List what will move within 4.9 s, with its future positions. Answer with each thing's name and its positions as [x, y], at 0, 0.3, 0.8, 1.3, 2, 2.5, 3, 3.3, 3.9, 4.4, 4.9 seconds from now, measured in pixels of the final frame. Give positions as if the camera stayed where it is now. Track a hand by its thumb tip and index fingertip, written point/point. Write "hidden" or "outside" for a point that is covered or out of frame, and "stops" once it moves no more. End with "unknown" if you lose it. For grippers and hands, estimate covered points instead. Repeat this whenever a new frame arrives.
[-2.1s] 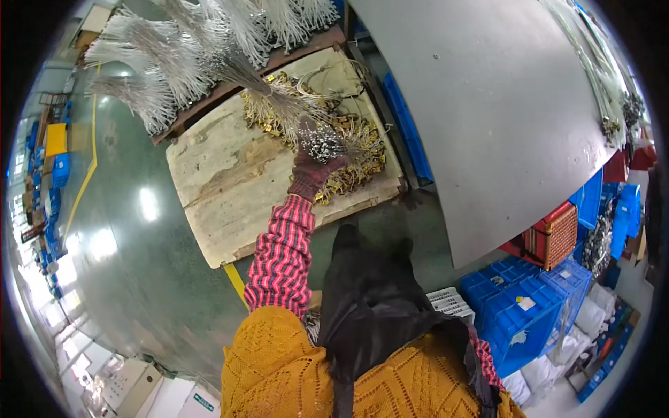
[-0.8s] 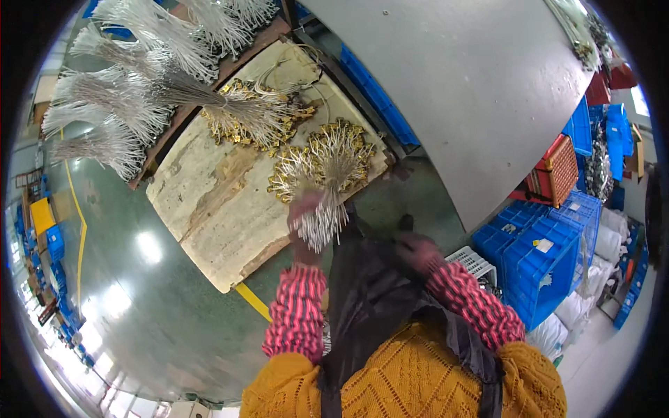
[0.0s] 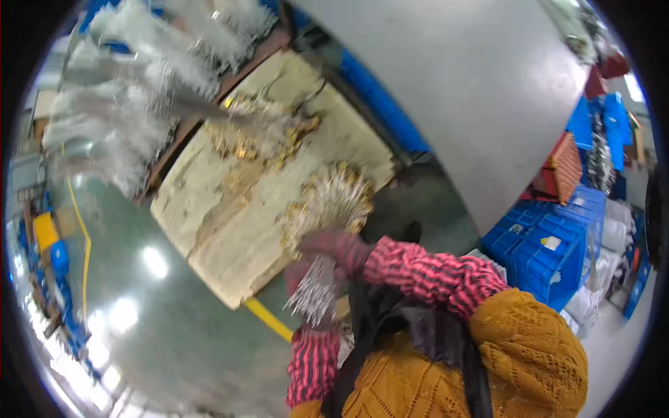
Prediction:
large bundle of white wires with metal clips: [324, 235] [355, 405] hidden hidden [618, 89] [609, 80] hidden hidden [567, 29] stops
left hand: [338, 271]/[322, 266] [452, 387]/[449, 366] unknown
right hand: [317, 272]/[298, 244] [273, 397]/[246, 362] unknown

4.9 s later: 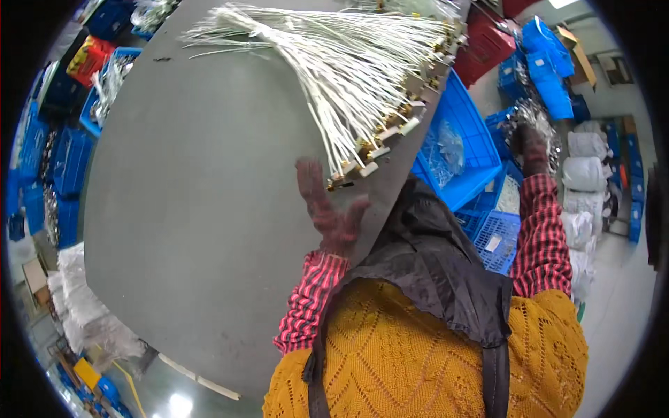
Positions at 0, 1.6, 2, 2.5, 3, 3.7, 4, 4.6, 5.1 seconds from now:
left hand: [355, 195]/[306, 165] [441, 175]/[439, 166] [447, 166]/[447, 157] [444, 166]/[444, 156] [440, 156]/[434, 151] [441, 126]/[442, 129] [448, 128]/[448, 131] [441, 136]/[441, 135] [453, 141]/[451, 140]
right hand: [515, 121]/[509, 125] [467, 189]/[477, 187] [429, 185]/[433, 175] [412, 187]/[418, 178] [424, 170]/[424, 171] [459, 163]/[456, 160] [452, 161]/[462, 143] [457, 158]/[452, 162] [449, 166]/[446, 166]

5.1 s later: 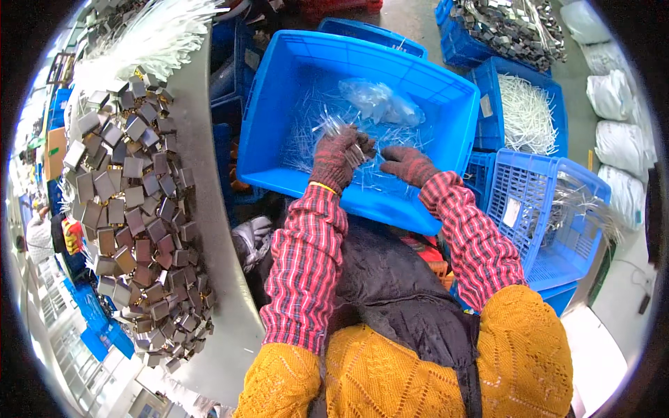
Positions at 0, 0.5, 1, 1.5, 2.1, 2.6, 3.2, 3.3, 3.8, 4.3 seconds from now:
handful of short clear tubes: [343, 139] [364, 149] [339, 160] [345, 331] [362, 374] [363, 372] [303, 359] [267, 368] [244, 386] hidden
left hand: [355, 130]/[357, 126] [376, 149]/[380, 144] [350, 153]/[354, 139] [350, 331]/[361, 312] [361, 365]/[366, 345] [360, 365]/[368, 347] [297, 358]/[294, 345] [255, 368]/[251, 359] [236, 386]/[230, 383] [249, 369]/[232, 363]
right hand: [383, 162]/[384, 158] [356, 147]/[349, 129] [375, 145]/[370, 151] [319, 308]/[309, 304] [327, 369]/[311, 356] [337, 369]/[314, 355] [292, 346]/[278, 327] [273, 342]/[267, 334] [260, 359]/[253, 343] [264, 387]/[231, 391]

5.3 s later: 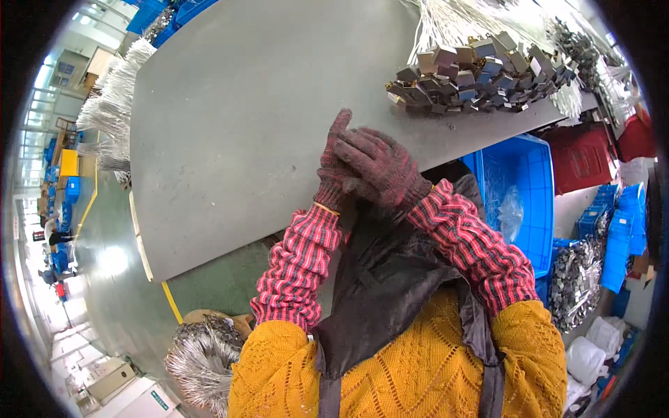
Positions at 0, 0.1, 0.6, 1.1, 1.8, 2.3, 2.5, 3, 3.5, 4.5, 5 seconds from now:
handful of short clear tubes: hidden hidden hidden hidden [404, 147] [400, 159] [398, 163] [408, 120] [416, 82] [401, 137] [350, 131]
single white wire with metal clip: hidden hidden hidden hidden hidden hidden hidden hidden [511, 60] [471, 228] [453, 189]
left hand: [356, 140]/[348, 113] [351, 139]/[349, 114] [354, 136]/[351, 114] [396, 136]/[377, 110] [433, 155]/[431, 130] [423, 173]/[418, 149] [433, 169]/[432, 154] [401, 76]/[411, 88] [436, 74]/[443, 74] [408, 120]/[415, 120] [362, 112]/[368, 115]
right hand: [351, 179]/[347, 135] [350, 187]/[345, 143] [358, 171]/[360, 122] [420, 116]/[398, 98] [443, 130]/[449, 86] [435, 148]/[436, 112] [441, 165]/[447, 132] [481, 77]/[495, 49] [511, 96]/[530, 81] [511, 317]/[514, 311] [512, 294]/[514, 287]

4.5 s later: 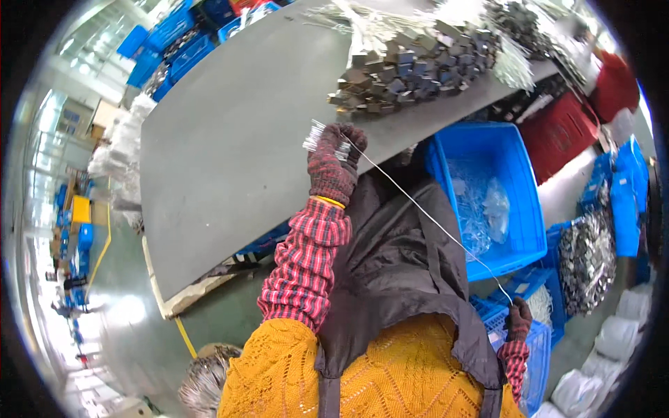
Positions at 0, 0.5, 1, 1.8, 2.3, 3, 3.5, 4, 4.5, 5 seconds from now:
handful of short clear tubes: [326, 143] [290, 149] [325, 153] [306, 149] [304, 146] [355, 160] [319, 158] [287, 157] [414, 142] [352, 143]
single white wire with metal clip: [429, 214] [423, 191] [427, 195] [416, 208] [407, 206] [302, 115] [297, 120] [257, 120] stops
single white wire with metal clip: hidden hidden hidden hidden hidden hidden hidden hidden [435, 121] [444, 226]
left hand: [328, 128]/[335, 127] [295, 132]/[301, 133] [329, 140]/[333, 140] [313, 136]/[317, 136] [309, 132]/[315, 131] [354, 147]/[361, 147] [355, 166]/[354, 158] [298, 147]/[306, 146] [429, 135]/[434, 137] [359, 128]/[367, 128]
right hand: [512, 304]/[514, 297] [507, 280]/[508, 272] [507, 289]/[506, 283] [506, 299]/[506, 293] [507, 298]/[506, 293] [397, 186]/[402, 164] [355, 179]/[364, 146] [394, 60]/[408, 46] [453, 200]/[453, 187] [508, 312]/[512, 307]

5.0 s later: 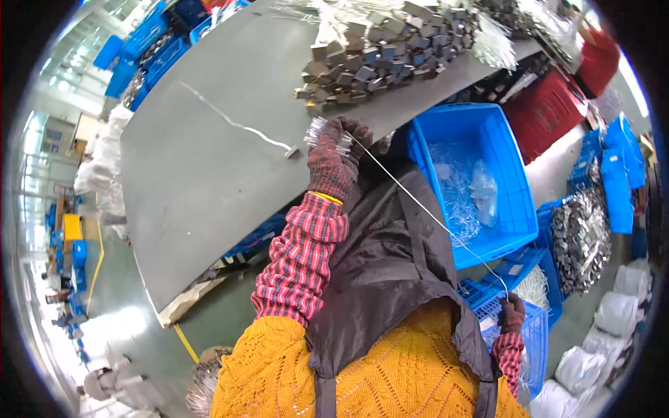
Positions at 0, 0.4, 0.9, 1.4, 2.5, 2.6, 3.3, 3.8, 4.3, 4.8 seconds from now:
handful of short clear tubes: [326, 137] [294, 141] [270, 150] [279, 153] [286, 143] [282, 144] [297, 144] [277, 153] [266, 149] [254, 157]
single white wire with metal clip: [431, 216] [413, 212] [396, 198] [390, 200] [290, 132] [292, 125] [293, 126] [286, 140] [262, 131] [251, 129]
left hand: [332, 121]/[342, 120] [296, 124]/[307, 121] [269, 135]/[280, 129] [281, 142]/[292, 135] [298, 125]/[308, 127] [294, 124]/[304, 125] [305, 133]/[311, 127] [290, 139]/[301, 139] [264, 133]/[276, 130] [255, 142]/[267, 136]
right hand: [503, 299]/[507, 294] [505, 289]/[508, 284] [497, 277]/[500, 271] [487, 275]/[489, 269] [366, 225]/[364, 216] [375, 225]/[371, 216] [374, 217]/[373, 187] [363, 197]/[357, 156] [334, 193]/[332, 165] [331, 183]/[330, 151]

